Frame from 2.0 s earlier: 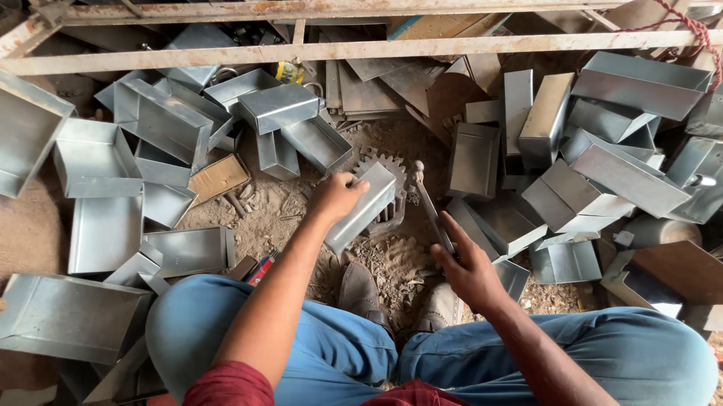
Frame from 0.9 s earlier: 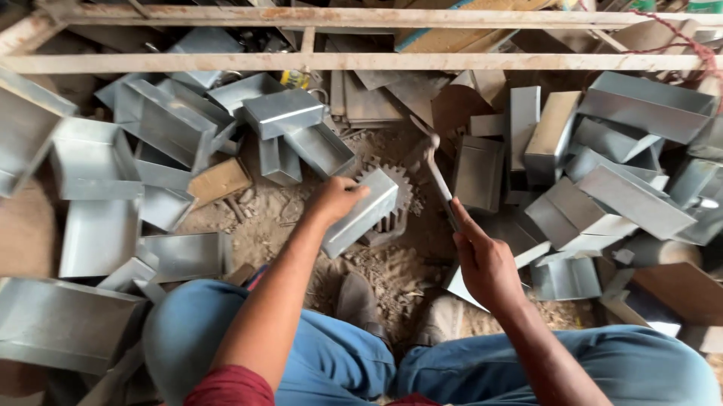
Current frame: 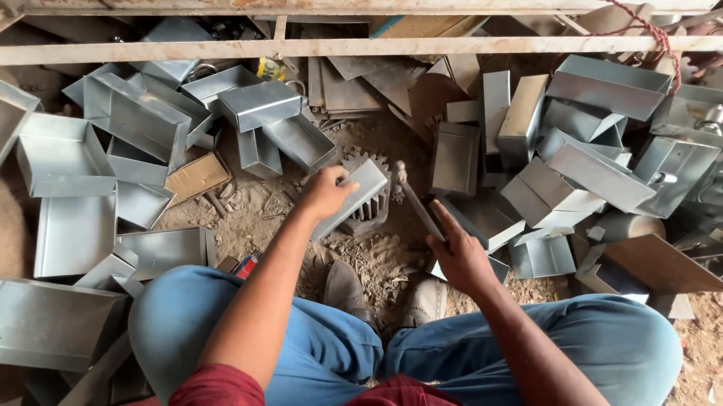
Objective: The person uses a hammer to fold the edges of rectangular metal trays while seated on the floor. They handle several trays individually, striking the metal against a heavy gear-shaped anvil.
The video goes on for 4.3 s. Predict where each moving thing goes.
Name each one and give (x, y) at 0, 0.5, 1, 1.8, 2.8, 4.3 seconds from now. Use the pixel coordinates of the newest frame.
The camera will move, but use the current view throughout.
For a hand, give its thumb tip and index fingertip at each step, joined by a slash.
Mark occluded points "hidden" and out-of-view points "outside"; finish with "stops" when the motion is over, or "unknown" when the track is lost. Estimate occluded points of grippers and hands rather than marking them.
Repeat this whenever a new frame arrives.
ball-peen hammer: (421, 211) (451, 186) (449, 159) (430, 169) (427, 163) (405, 280)
small rectangular metal tray: (352, 197) (378, 153) (375, 147) (374, 146) (374, 149) (376, 170)
left hand: (355, 188)/(350, 186) (376, 171)/(375, 163) (377, 171)/(367, 179) (381, 170)/(367, 171) (382, 177)/(369, 178) (380, 196)/(370, 193)
right hand: (430, 237)/(437, 198) (445, 224)/(461, 191) (456, 220)/(466, 176) (446, 219)/(444, 177) (447, 221)/(446, 182) (495, 233)/(484, 206)

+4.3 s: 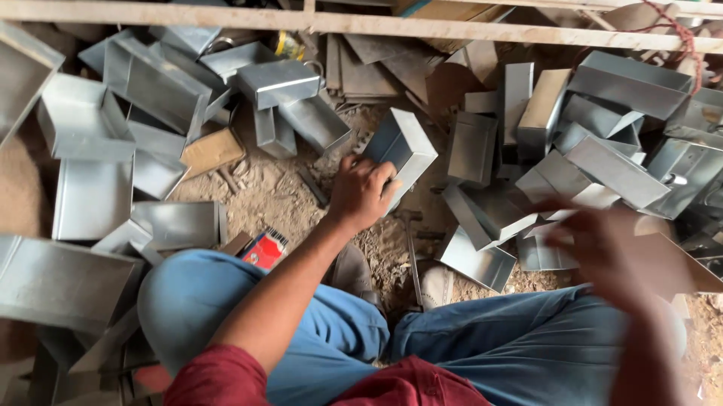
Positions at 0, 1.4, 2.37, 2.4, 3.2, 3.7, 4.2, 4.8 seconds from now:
small rectangular metal tray: (399, 156) (377, 182) (430, 237) (434, 240) (691, 137) (641, 205) stops
left hand: (400, 181)/(391, 179) (390, 196)/(396, 202) (409, 234)/(413, 242) (411, 239)/(415, 249) (391, 207)/(395, 189) (384, 210)/(390, 192) (354, 237)/(357, 209) (359, 238)/(362, 210)
right hand: (515, 225)/(506, 198) (515, 278)/(521, 247) (492, 226)/(492, 207) (485, 230)/(485, 211) (680, 163)/(700, 173) (628, 182)/(647, 168) (469, 251)/(461, 224) (446, 264)/(439, 238)

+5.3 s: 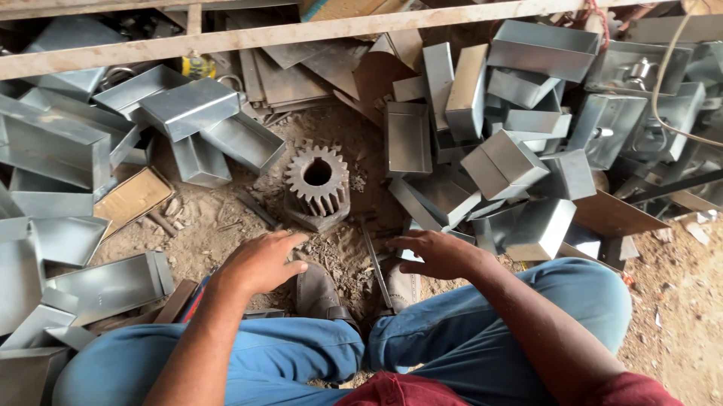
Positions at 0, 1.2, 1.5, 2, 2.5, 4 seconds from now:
left hand: (305, 265)/(304, 233) (307, 266)/(306, 234) (304, 265)/(304, 233) (303, 261)/(303, 230) (305, 262)/(304, 232) (387, 382)/(392, 373)
right hand: (397, 269)/(385, 241) (492, 215)/(494, 203) (423, 353)/(397, 281) unknown

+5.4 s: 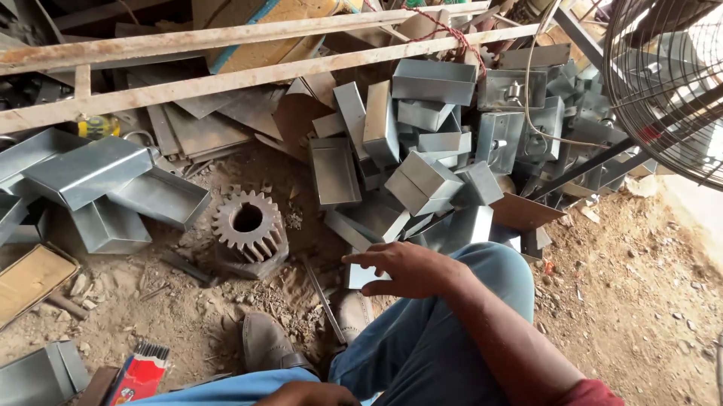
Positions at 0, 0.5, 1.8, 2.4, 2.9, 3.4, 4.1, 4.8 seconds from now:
left hand: outside outside outside outside outside outside outside (192, 253)/(180, 255)
right hand: (361, 295)/(341, 257) (358, 298)/(338, 262) (369, 291)/(344, 257) (358, 296)/(336, 261) (357, 299)/(336, 264) (355, 299)/(334, 264) (354, 301)/(333, 267) (357, 310)/(337, 280)

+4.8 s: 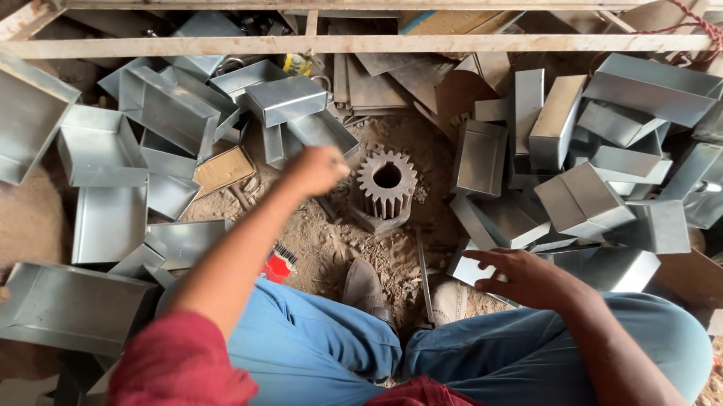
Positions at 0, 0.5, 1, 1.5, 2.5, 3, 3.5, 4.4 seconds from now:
ball-peen hammer: (424, 274) (424, 274) (425, 254) (434, 217) (425, 200) (437, 191) (482, 171) (463, 182)
small rectangular metal tray: (286, 99) (282, 88) (289, 85) (332, 71) (381, 173) (385, 159) (388, 166) (363, 153)
left hand: (347, 174)/(338, 173) (253, 96)/(242, 111) (273, 86)/(262, 95) (336, 105)/(324, 67) (395, 216)/(401, 206) (392, 202)/(400, 193) (373, 182)/(352, 162) (360, 166)/(372, 177)
right hand: (471, 284)/(460, 248) (427, 301)/(420, 265) (421, 292)/(418, 275) (433, 239)/(435, 217) (433, 233)/(437, 218) (438, 220)/(437, 225) (469, 198)/(460, 205) (454, 204)/(451, 218)

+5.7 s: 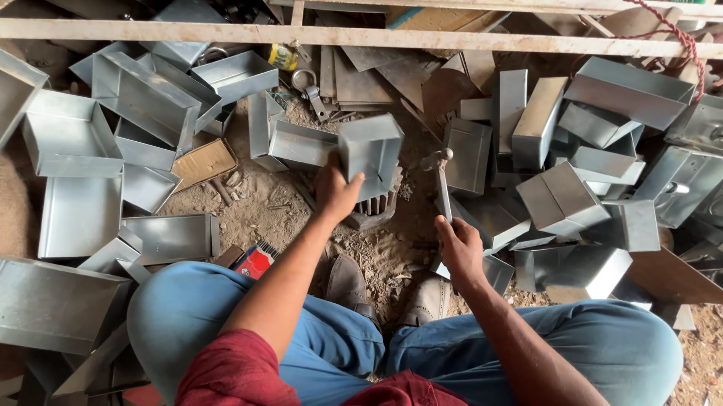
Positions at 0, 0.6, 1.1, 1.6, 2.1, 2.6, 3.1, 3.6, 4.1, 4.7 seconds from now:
ball-peen hammer: (444, 195) (436, 196) (420, 164) (428, 174) (429, 178) (439, 195) (431, 195) (445, 186) (470, 152) (382, 152)
small rectangular metal tray: (371, 156) (383, 165) (386, 167) (376, 168) (370, 165) (378, 181) (394, 184) (408, 235) (378, 156) (392, 161)
left hand: (361, 174)/(349, 153) (353, 173)/(349, 151) (357, 174)/(353, 159) (352, 170)/(349, 153) (348, 168)/(343, 155) (364, 166)/(361, 188) (380, 175)/(389, 193) (394, 215)/(413, 192) (358, 151)/(357, 140) (365, 163)/(357, 153)
right hand: (440, 218)/(438, 235) (437, 220)/(433, 231) (430, 195)/(435, 177) (439, 203)/(438, 174) (440, 204)/(441, 176) (427, 213)/(428, 196) (419, 221)/(418, 219) (414, 237)/(427, 227) (449, 203)/(474, 152) (415, 178)/(391, 144)

